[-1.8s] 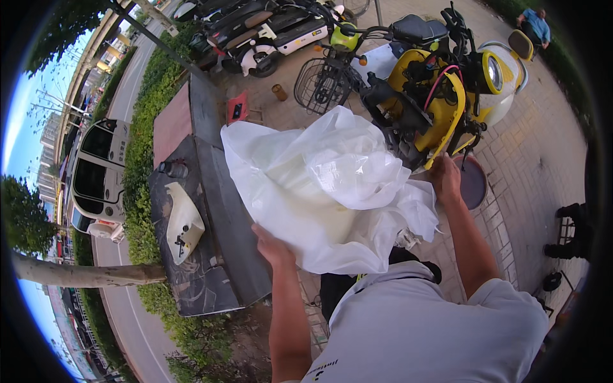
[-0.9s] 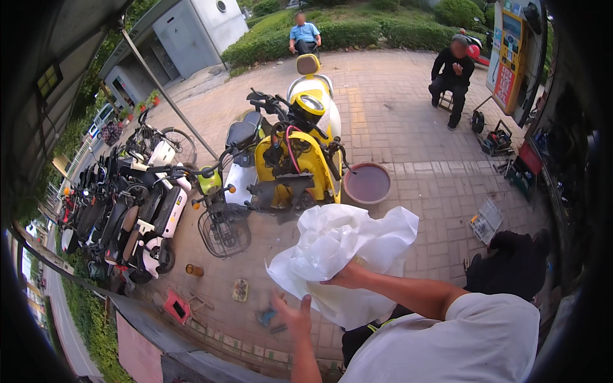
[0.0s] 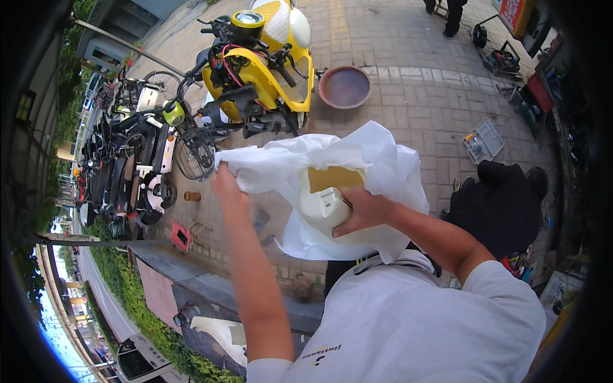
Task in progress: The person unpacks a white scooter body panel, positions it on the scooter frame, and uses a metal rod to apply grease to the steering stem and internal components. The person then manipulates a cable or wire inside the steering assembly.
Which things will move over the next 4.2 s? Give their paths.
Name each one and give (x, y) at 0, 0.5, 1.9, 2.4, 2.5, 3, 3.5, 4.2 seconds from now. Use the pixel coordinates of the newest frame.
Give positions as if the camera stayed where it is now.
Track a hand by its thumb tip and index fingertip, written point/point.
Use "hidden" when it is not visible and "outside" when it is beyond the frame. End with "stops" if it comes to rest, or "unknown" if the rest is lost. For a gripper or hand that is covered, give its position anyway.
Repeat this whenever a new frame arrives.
white plastic wrapping bag: (335, 163) (351, 152) (320, 190) (322, 193) (277, 207) (281, 200) (308, 222) (365, 200)
white scooter fender panel: (333, 203) (330, 208) (344, 209) (353, 199) (362, 176) (369, 99) (348, 39) (335, 36)
left hand: (222, 157)/(229, 153) (288, 147)/(290, 146) (280, 212)/(278, 212) (263, 215)/(263, 220) (243, 245)/(248, 250) (235, 258)/(241, 263) (276, 250)/(282, 261) (307, 222)/(315, 242)
right hand: (336, 234)/(329, 200) (350, 257)/(341, 222) (368, 207)/(374, 193) (396, 203)/(397, 186) (413, 177)/(414, 166) (423, 60)/(414, 62) (356, 45)/(364, 43) (333, 39)/(339, 38)

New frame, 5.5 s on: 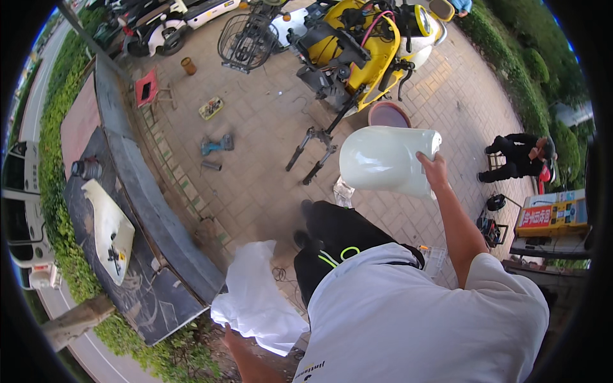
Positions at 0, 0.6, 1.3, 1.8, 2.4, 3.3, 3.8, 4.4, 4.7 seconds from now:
white plastic wrapping bag: (257, 302) (262, 269) (271, 223) stops
white scooter fender panel: (388, 161) (377, 170) (376, 176) (372, 186) (375, 178) (434, 180) (400, 179) (356, 140) (335, 139)
black steering stem fork: (326, 132) (326, 132) (326, 132) (326, 132) (326, 132) (342, 133) (337, 152) (390, 175) (354, 188)
left hand: (226, 321)/(225, 327) (232, 202)/(229, 202) (331, 110)/(329, 111) (288, 145)/(287, 139) (304, 155)/(305, 152) (308, 164)/(309, 161) (312, 176)/(312, 174) (305, 177)/(308, 176) (296, 177)/(301, 173)
right hand: (420, 154)/(426, 158) (398, 176)/(407, 177) (387, 200)/(396, 203) (382, 211)/(390, 208) (389, 195)/(402, 193) (468, 182)/(495, 181) (420, 189)/(446, 178) (362, 162)/(366, 150) (340, 168)/(340, 154)

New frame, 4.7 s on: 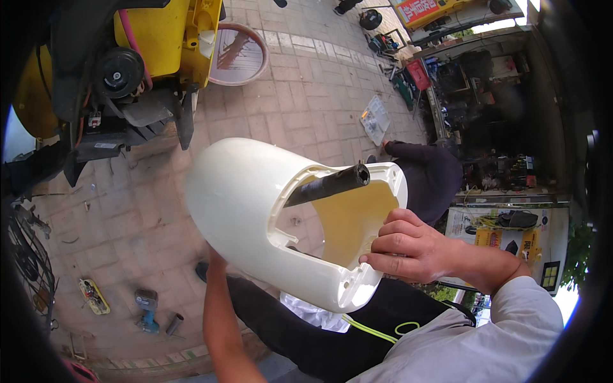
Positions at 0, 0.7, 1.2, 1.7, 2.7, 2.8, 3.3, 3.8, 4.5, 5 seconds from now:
white scooter fender panel: (283, 220) (257, 231) (252, 244) (251, 244) (238, 255) (239, 255) (234, 257) (215, 241) (241, 240) (240, 236)
black steering stem fork: (321, 188) (306, 256) (303, 278) (313, 275) (315, 251) (314, 252) (275, 271) (259, 277) (272, 246) (213, 205)
left hand: (232, 237)/(228, 227) (230, 253)/(223, 241) (224, 259)/(218, 248) (221, 252)/(214, 241) (210, 247)/(215, 239) (209, 243)/(217, 236) (209, 247)/(217, 241) (213, 289)/(201, 288) (216, 253)/(187, 232) (198, 242)/(172, 219)
right hand: (382, 265)/(363, 256) (326, 278)/(309, 272) (314, 301)/(302, 289) (311, 289)/(297, 281) (296, 276)/(295, 252) (295, 273)/(292, 246) (283, 265)/(279, 243) (272, 260)/(269, 242) (233, 235)/(239, 221) (205, 214)/(212, 198)

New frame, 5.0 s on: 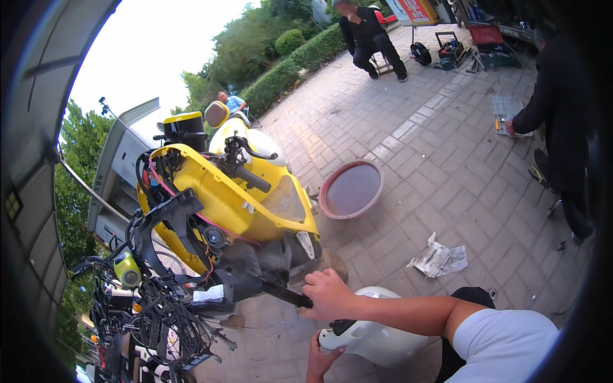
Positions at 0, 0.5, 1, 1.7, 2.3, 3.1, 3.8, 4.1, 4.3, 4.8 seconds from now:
white scooter fender panel: (378, 335) (373, 333) (376, 335) (374, 334) (380, 335) (372, 334) (371, 332) (372, 334) (373, 333) (367, 314)
black steering stem fork: (295, 299) (287, 301) (289, 305) (289, 303) (294, 294) (308, 271) (301, 267) (298, 272) (294, 270) (305, 244)
right hand: (302, 310)/(311, 298) (299, 312)/(305, 298) (302, 316)/(309, 302) (301, 314)/(308, 300) (305, 307)/(312, 295) (312, 296)/(321, 283) (307, 291)/(316, 278) (309, 298)/(318, 286) (308, 294)/(316, 282) (304, 257)/(316, 249)

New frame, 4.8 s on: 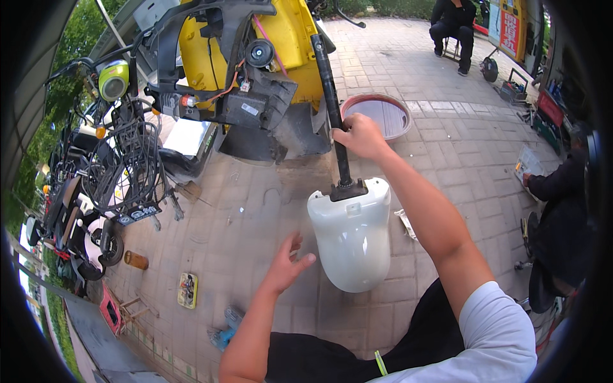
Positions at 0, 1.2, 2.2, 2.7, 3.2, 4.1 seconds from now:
black steering stem fork: (336, 124) (323, 120) (331, 138) stops
black plastic scooter inner panel: (252, 103) (254, 106) (205, 92) (186, 79) (197, 79) (202, 89)
left hand: (315, 256)/(296, 232) (239, 125)/(262, 140) (188, 110)/(194, 113) (162, 98)/(169, 105) (172, 100)/(180, 109) (178, 111)/(187, 117)
right hand: (335, 133)/(346, 134) (327, 131)/(344, 132) (372, 138)/(375, 137) (379, 133)/(388, 139) (389, 150)/(390, 147) (390, 144)/(391, 148)

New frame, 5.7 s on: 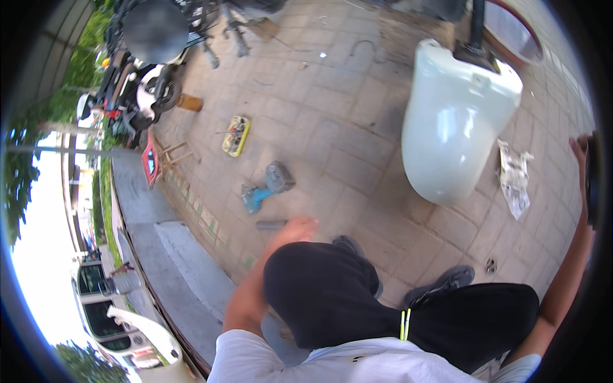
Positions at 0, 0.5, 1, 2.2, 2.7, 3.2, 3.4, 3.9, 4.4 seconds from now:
brown grease can: (190, 102) (190, 102) (190, 102) (190, 102) (190, 102) (190, 102) (189, 108) (187, 102) (133, 112)
left hand: (314, 224)/(315, 226) (313, 198)/(314, 200) (408, 180)/(396, 158) (87, 199)/(103, 203) (153, 139)/(160, 144) (164, 131)/(170, 133) (154, 128)/(162, 127) (160, 140)/(168, 140) (159, 168)/(172, 165)

